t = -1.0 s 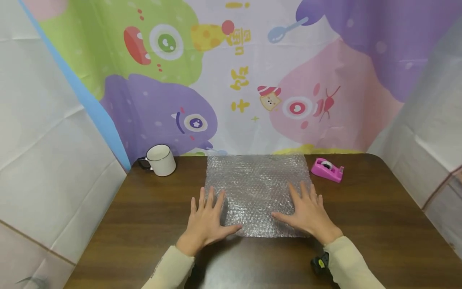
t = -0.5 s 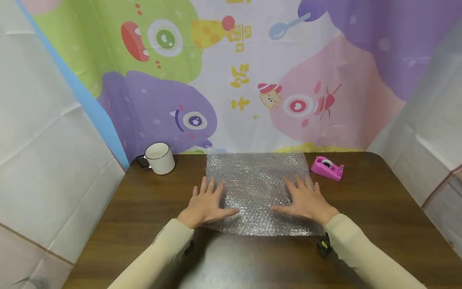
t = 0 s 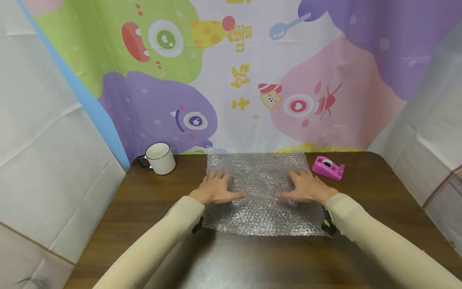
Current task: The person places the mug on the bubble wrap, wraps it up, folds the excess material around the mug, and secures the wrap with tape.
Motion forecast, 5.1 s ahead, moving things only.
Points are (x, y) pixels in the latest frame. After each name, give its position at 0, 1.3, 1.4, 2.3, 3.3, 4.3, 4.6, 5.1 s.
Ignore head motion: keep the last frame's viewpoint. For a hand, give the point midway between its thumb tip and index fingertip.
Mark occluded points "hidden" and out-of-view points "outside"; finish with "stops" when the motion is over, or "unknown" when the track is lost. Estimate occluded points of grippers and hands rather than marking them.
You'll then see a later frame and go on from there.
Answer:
clear bubble wrap sheet: (259, 191) (259, 191) (259, 191) (260, 191) (260, 193) (259, 198) (259, 200) (260, 202)
left hand: (234, 178) (237, 159) (238, 160) unknown
right hand: (277, 180) (271, 160) (270, 160) (270, 166) (270, 168) (270, 171) (270, 173) (270, 175)

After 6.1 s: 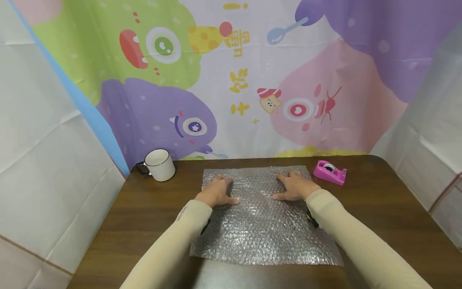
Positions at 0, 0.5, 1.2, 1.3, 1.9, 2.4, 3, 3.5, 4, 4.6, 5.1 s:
clear bubble wrap sheet: (261, 213) (260, 216) (261, 220) (260, 221) stops
left hand: (232, 188) (232, 190) (232, 194) (232, 195) (232, 197) (231, 197) (231, 196) (232, 196) (222, 194) (188, 167) (147, 146)

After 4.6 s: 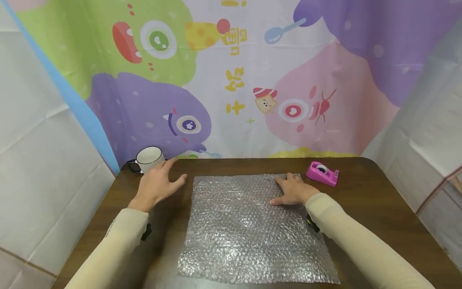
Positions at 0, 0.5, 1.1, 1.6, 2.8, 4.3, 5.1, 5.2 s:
white mug with black handle: (150, 160) (150, 160) (150, 160) (150, 160) (151, 167) (208, 184) (235, 197) (237, 199)
left hand: (182, 166) (139, 144) (126, 150) (132, 157) (139, 174) (189, 186) (213, 199) (216, 200)

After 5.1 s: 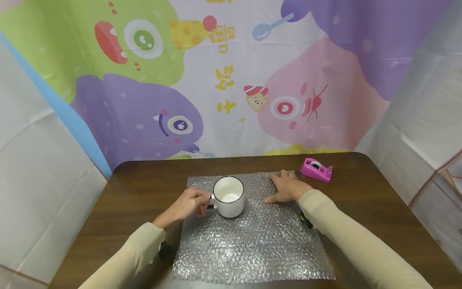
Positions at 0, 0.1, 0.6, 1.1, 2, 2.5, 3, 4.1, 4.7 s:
white mug with black handle: (229, 197) (231, 199) (241, 203) (246, 204) stops
left hand: (207, 200) (209, 200) (218, 204) (223, 204) (226, 202) (215, 184) (197, 155) (195, 168) (198, 176)

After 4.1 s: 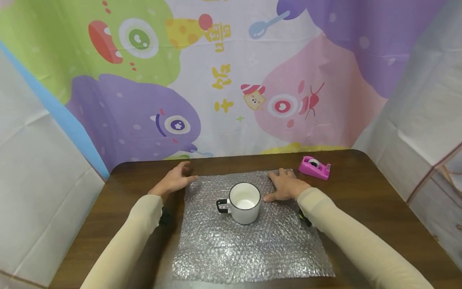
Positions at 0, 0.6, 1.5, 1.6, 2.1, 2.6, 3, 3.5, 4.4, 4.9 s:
left hand: (193, 167) (197, 175) (196, 176) (195, 174) (198, 167) (205, 166) (211, 167) (218, 170) (233, 179) (241, 183)

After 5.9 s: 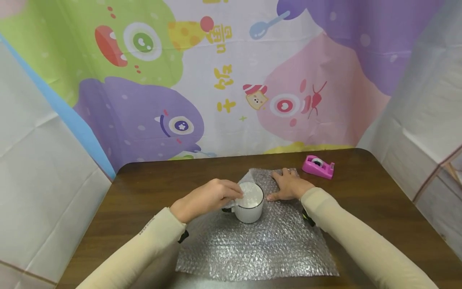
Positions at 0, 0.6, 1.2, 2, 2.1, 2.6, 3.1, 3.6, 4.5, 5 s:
left hand: (236, 194) (235, 198) (241, 203) (236, 207) (236, 206) (238, 205) (236, 206) stops
right hand: (266, 183) (265, 183) (266, 183) (266, 183) (266, 182) (266, 184) (265, 183) (274, 195) (305, 246) (317, 260)

